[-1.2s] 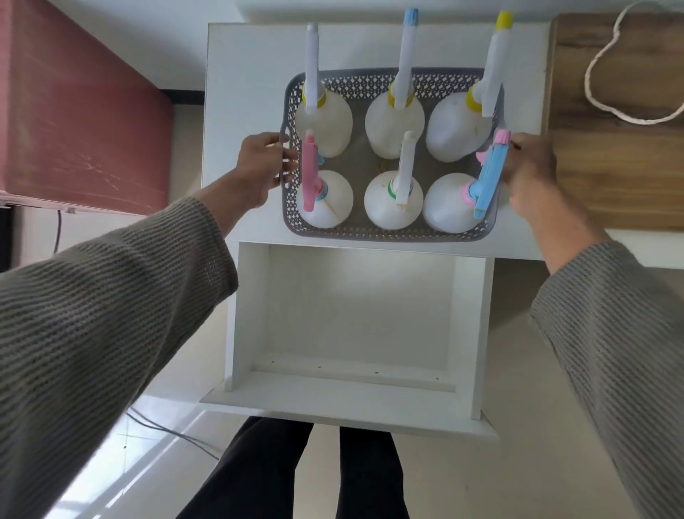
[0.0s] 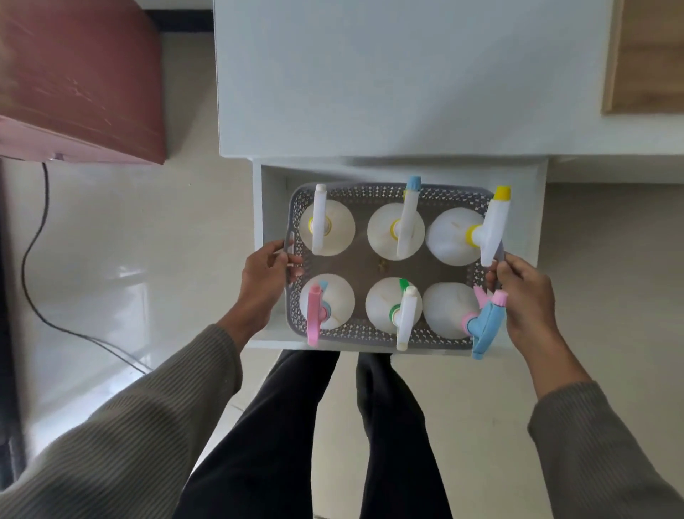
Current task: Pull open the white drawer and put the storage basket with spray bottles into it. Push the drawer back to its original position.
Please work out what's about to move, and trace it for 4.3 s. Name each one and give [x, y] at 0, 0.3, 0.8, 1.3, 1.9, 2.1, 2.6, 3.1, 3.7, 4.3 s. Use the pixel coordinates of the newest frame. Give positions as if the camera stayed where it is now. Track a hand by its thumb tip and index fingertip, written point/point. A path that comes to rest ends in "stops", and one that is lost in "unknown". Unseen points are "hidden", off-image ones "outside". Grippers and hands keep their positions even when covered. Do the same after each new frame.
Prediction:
gray storage basket with spray bottles: [392, 266] [387, 261] [387, 254] [390, 246] [390, 254] stops
white drawer: [398, 257] [398, 257] [398, 257] [398, 257] [398, 257] [398, 257] [397, 262] [401, 249] [402, 214] [404, 182]
left hand: [280, 254]/[292, 243] [293, 257]/[302, 247] [317, 256]/[322, 246] [322, 245]/[322, 239] [318, 312]/[315, 297] [329, 365]/[328, 330] [336, 394]/[333, 348] [339, 383]/[336, 327] [336, 323]/[337, 262] [336, 254]/[337, 196]
right hand: [501, 265]/[486, 255] [479, 260]/[465, 256] [460, 250]/[449, 245] [457, 244]/[445, 239] [467, 299]/[466, 290] [443, 340]/[449, 323] [411, 389]/[425, 352] [420, 373]/[425, 330] [416, 316]/[426, 263] [424, 244]/[432, 194]

